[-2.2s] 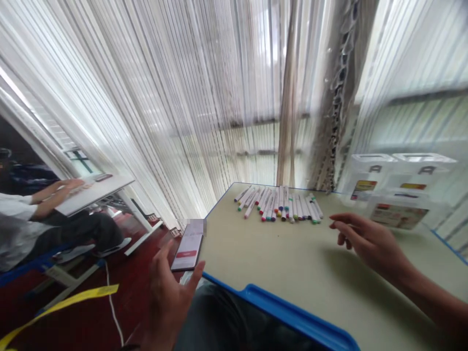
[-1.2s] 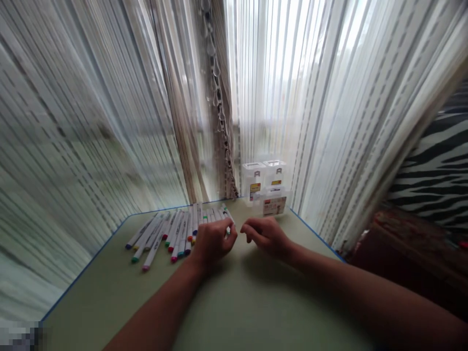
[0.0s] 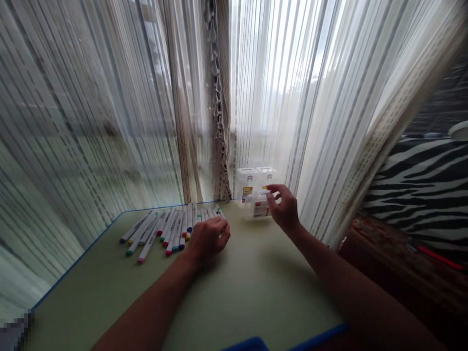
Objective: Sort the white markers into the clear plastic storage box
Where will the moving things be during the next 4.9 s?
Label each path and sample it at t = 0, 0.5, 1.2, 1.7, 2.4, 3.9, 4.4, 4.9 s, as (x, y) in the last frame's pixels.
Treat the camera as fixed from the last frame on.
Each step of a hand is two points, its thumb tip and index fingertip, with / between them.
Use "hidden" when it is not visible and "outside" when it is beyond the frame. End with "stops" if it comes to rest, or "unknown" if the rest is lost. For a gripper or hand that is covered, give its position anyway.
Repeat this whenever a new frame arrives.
tall clear plastic storage box with hinged lid: (246, 187) (246, 187) (246, 187) (246, 187) (246, 187) (244, 188) (240, 175) (215, 237)
flat clear marker case with white label: (261, 208) (262, 207) (245, 233) (243, 228) (264, 201) (267, 208) stops
left hand: (227, 227)/(224, 235) (227, 227)/(225, 234) (230, 211)/(231, 222) (225, 209)/(226, 220) (228, 215)/(229, 213) (227, 226)/(230, 216) (216, 206)/(217, 201) (223, 235)/(225, 220)
right hand: (267, 196)/(263, 191) (269, 193)/(269, 191) (254, 202)/(249, 210) (252, 202)/(251, 214) (279, 186)/(274, 192) (245, 185)/(238, 169) (240, 166)/(236, 153) (222, 211)/(217, 190)

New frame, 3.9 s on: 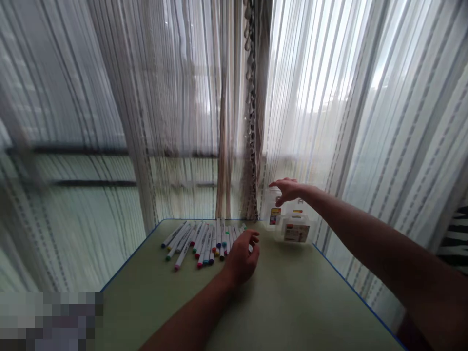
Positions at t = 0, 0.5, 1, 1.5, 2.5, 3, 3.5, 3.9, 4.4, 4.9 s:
tall clear plastic storage box with hinged lid: (274, 209) (276, 197) (254, 258) (263, 264) (269, 275) (269, 275) (269, 275) (268, 274) (261, 269) (273, 275)
left hand: (257, 246)/(260, 237) (249, 224)/(249, 219) (258, 255)/(258, 240) (262, 253)/(261, 239) (264, 261)/(269, 257) (264, 262)/(269, 257) (263, 262)/(269, 260) (261, 259)/(268, 260) (255, 252)/(267, 253) (260, 255)/(274, 253)
right hand: (275, 205)/(268, 189) (274, 187)/(269, 175) (257, 230)/(254, 209) (271, 235)/(268, 225) (270, 239)/(270, 231) (270, 239)/(270, 232) (270, 239)/(270, 232) (268, 246)/(271, 243) (279, 232)/(276, 213) (279, 227)/(268, 228)

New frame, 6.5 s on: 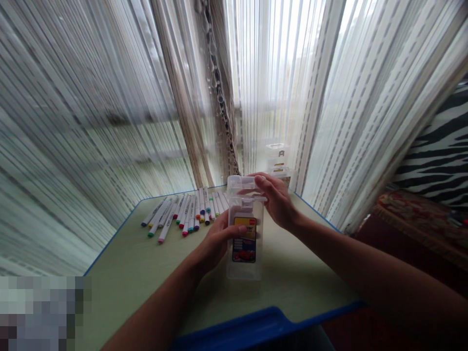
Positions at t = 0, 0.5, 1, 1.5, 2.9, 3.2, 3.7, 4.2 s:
tall clear plastic storage box with hinged lid: (245, 231) (239, 228) (244, 229) (248, 230) (248, 234) (248, 238) (246, 233) (234, 213)
left hand: (248, 229)/(252, 212) (242, 231)/(244, 206) (247, 243)/(247, 209) (250, 246)/(249, 206) (251, 249)/(255, 212) (251, 252)/(256, 213) (250, 245)/(253, 208) (230, 203)/(227, 192)
right hand: (256, 177)/(245, 185) (244, 171)/(234, 176) (263, 171)/(245, 181) (276, 163)/(246, 178) (270, 162)/(247, 178) (261, 167)/(248, 175) (251, 178)/(245, 191) (254, 182)/(251, 192)

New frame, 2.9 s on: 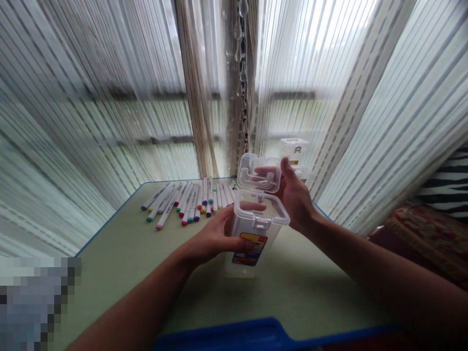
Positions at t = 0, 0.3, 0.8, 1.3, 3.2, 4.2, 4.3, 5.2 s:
tall clear plastic storage box with hinged lid: (253, 234) (253, 238) (250, 232) (239, 208) (220, 191) (228, 232) (229, 233) (230, 238)
left hand: (255, 252)/(263, 210) (255, 256)/(264, 211) (255, 248)/(262, 206) (236, 197)/(234, 184) (221, 202)/(212, 174) (216, 214)/(230, 198) (217, 216)/(232, 200) (215, 199)/(231, 209)
right hand: (288, 156)/(258, 171) (276, 160)/(259, 168) (262, 171)/(253, 185) (264, 176)/(259, 187) (253, 220)/(240, 181) (246, 272)/(227, 193) (247, 273)/(227, 194) (254, 275)/(225, 200)

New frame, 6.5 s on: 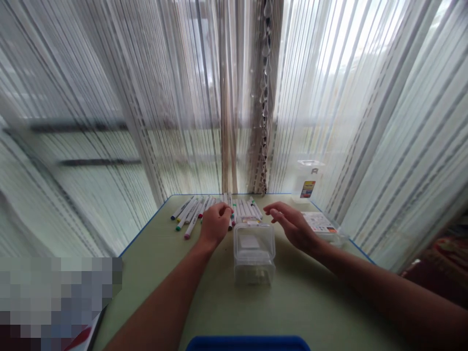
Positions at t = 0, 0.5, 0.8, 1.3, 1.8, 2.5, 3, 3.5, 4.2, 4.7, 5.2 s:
white marker with dark blue end: (181, 208) (181, 208) (181, 208) (180, 209) (201, 178) (263, 196) (268, 196) (264, 195) (264, 195) (263, 196) (264, 199)
left hand: (228, 209)/(233, 216) (226, 209)/(230, 214) (196, 198)/(199, 194) (177, 212)/(178, 212) (197, 188)/(198, 188) (247, 199)/(250, 198) (246, 197)/(248, 198) (236, 199)/(244, 194) (236, 198)/(243, 192) (237, 198)/(243, 194) (240, 199)/(242, 199)
right hand: (271, 210)/(264, 213) (270, 214)/(263, 219) (269, 215)/(262, 220) (268, 216)/(261, 222) (270, 213)/(263, 216) (278, 204)/(274, 205) (285, 197)/(284, 199) stops

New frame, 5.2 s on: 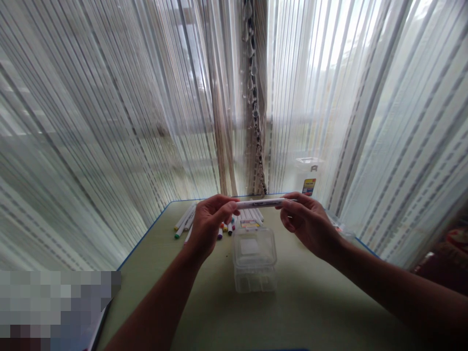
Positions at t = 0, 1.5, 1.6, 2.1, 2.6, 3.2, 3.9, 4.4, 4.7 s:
white marker with dark blue end: (260, 203) (261, 203) (261, 203) (263, 204) (262, 211) (254, 213) (260, 207) stops
left hand: (236, 204)/(238, 204) (234, 205)/(242, 203) (236, 204)/(242, 204) (243, 211)/(243, 206) (248, 216)/(236, 218) (251, 216)/(238, 216) (241, 204)/(239, 208) (238, 203)/(239, 206) (236, 206)/(238, 201)
right hand: (282, 202)/(284, 203) (284, 201)/(286, 202) (283, 202)/(286, 202) (283, 201)/(286, 204) (278, 211)/(283, 212) (271, 217)/(275, 216) (274, 214)/(273, 206) stops

